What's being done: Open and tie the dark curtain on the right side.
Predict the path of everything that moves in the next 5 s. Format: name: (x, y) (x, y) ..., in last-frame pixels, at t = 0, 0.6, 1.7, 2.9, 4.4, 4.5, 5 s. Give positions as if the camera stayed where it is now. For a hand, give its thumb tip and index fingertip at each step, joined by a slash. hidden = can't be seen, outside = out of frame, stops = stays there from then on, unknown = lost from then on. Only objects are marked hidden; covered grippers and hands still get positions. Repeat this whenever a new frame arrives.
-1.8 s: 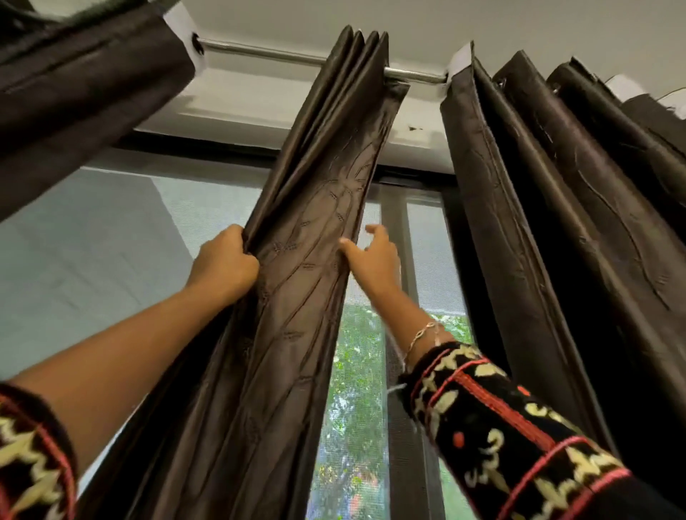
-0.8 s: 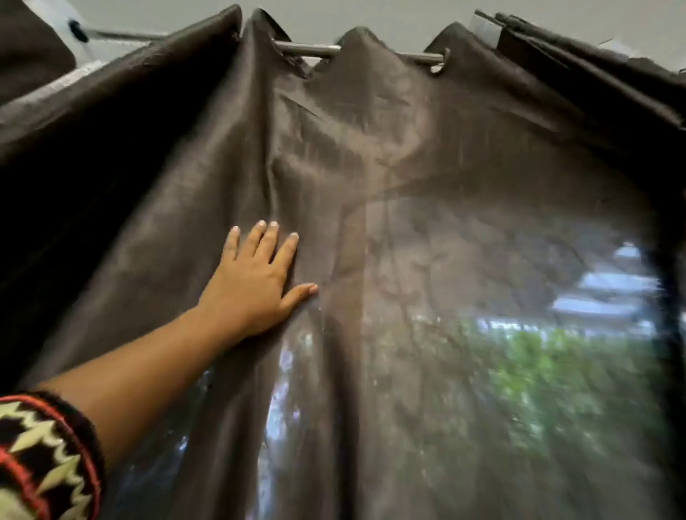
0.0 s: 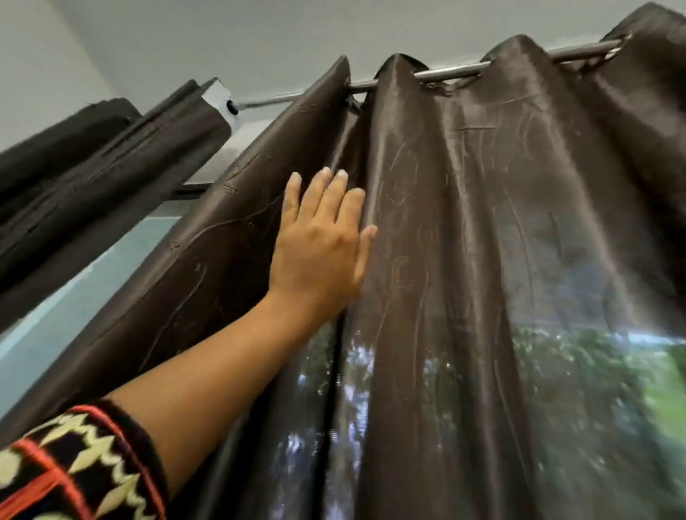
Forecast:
dark brown patterned curtain: hidden (264, 296) (278, 354) (323, 324) (298, 316) (289, 312) (194, 311)

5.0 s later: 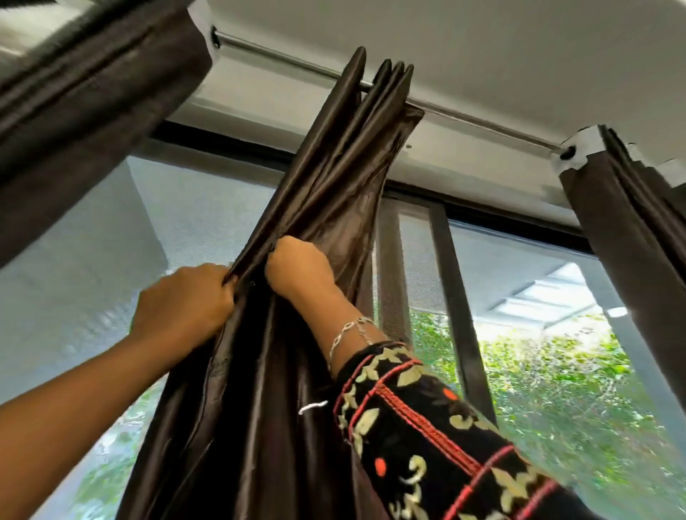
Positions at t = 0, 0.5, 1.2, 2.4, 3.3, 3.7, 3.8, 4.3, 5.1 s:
dark brown patterned curtain: (284, 316) (290, 314) (343, 450) outside outside outside outside outside outside
left hand: (236, 270)/(225, 294) (235, 260)/(226, 279) (318, 498)/(328, 401) outside outside outside outside outside outside
right hand: (276, 254)/(278, 256) (324, 264)/(329, 275) (428, 437)/(432, 424) outside outside outside outside outside outside

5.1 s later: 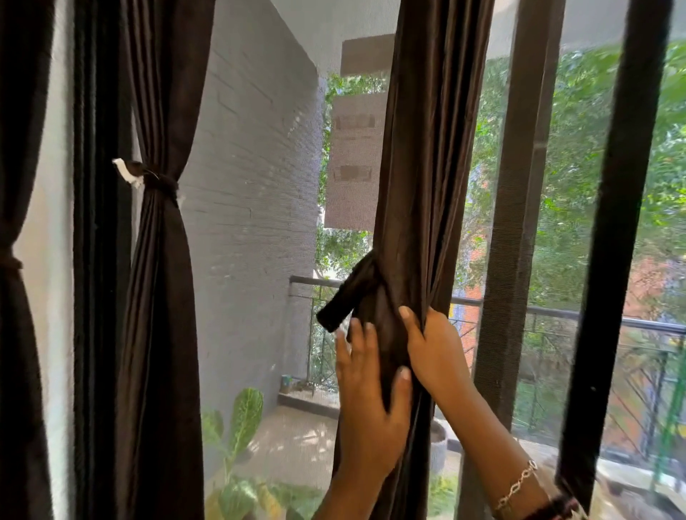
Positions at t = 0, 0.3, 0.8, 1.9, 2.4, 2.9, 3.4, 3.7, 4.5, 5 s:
dark brown patterned curtain: (413, 263) (413, 262) (420, 260) (404, 254) (401, 259) (384, 247) (372, 244) (370, 240) (407, 212) (408, 215)
dark fabric tie strap: (346, 295) (368, 288) (346, 294) (326, 264) (326, 264) (326, 264) (317, 270) (414, 278) (414, 254) (419, 268)
left hand: (395, 357)/(367, 315) (393, 302)/(353, 265) (366, 277)/(382, 278) (356, 279)/(368, 270) (358, 278)/(368, 269) (400, 290)/(400, 278) (384, 286)/(394, 285) (382, 287)/(385, 277) (385, 310)/(393, 253) (393, 249)/(399, 246)
right hand: (403, 301)/(399, 302) (408, 305)/(406, 302) (414, 312)/(414, 307) (423, 278)/(407, 271) (402, 301)/(413, 274) (370, 351)/(367, 306) (390, 303)/(394, 281) (436, 302)/(432, 291) (384, 283)/(393, 235) (406, 293)/(401, 241)

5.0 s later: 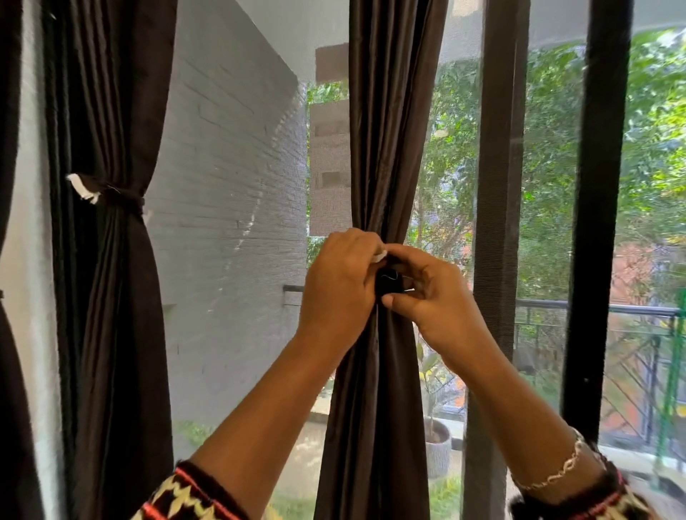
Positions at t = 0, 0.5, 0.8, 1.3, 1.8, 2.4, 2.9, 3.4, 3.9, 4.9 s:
dark fabric tie strap: (388, 277) (388, 253) (384, 253) (357, 257) (361, 263) (368, 262) (368, 263) (380, 268) (394, 274) (392, 268)
left hand: (370, 256)/(376, 252) (365, 254)/(368, 261) (364, 254)/(363, 260) (344, 253)/(341, 256) (343, 250)/(347, 257) (341, 252)/(344, 255) (347, 256)/(351, 255) (350, 257)/(351, 259) (347, 259)/(346, 263) (383, 317)/(369, 295)
right hand: (387, 300)/(378, 248) (412, 233)/(397, 217) (399, 229)/(396, 222) (370, 270)/(360, 240) (380, 274)/(371, 247) (384, 311)/(379, 296) (372, 277)/(381, 281) (400, 285)/(405, 289) (429, 297)/(434, 296) unknown

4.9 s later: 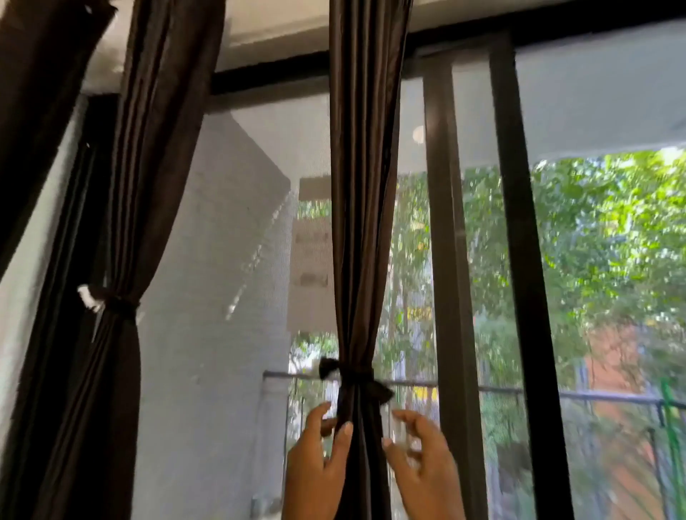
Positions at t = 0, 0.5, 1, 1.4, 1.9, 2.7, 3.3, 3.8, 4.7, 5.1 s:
dark brown patterned curtain: hidden outside outside outside outside outside outside (631, 168) outside outside
left hand: (342, 428)/(330, 405) outside outside outside unknown

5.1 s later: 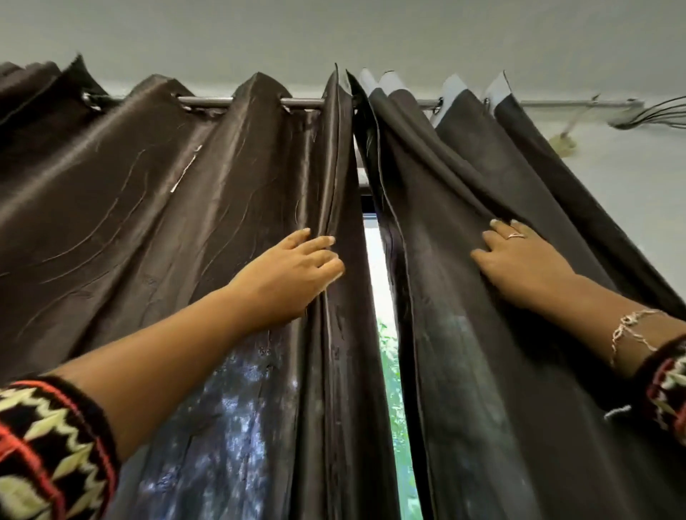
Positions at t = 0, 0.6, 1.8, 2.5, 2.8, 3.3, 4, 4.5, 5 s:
dark brown patterned curtain: (204, 284) (223, 298) outside (346, 309) (369, 308) (624, 311) (413, 324) (467, 306) (357, 322)
plain dark curtain with white header: (504, 300) (505, 277) (598, 177) (572, 160) stops
left hand: (317, 272)/(346, 257) (315, 277)/(324, 266) (388, 269)/(364, 243) (281, 289)/(259, 267) (274, 303)/(251, 279) (375, 283)/(330, 262) (372, 292)/(374, 291) (502, 272)/(513, 294) (265, 308)/(184, 302)
right hand: (483, 257)/(470, 237) (340, 219)/(362, 198) (587, 221)/(592, 206) (407, 222)/(437, 216) (482, 223)/(475, 221) (536, 214)/(551, 219) (490, 234)/(526, 247) (508, 245)/(534, 259) (474, 254)/(515, 275)

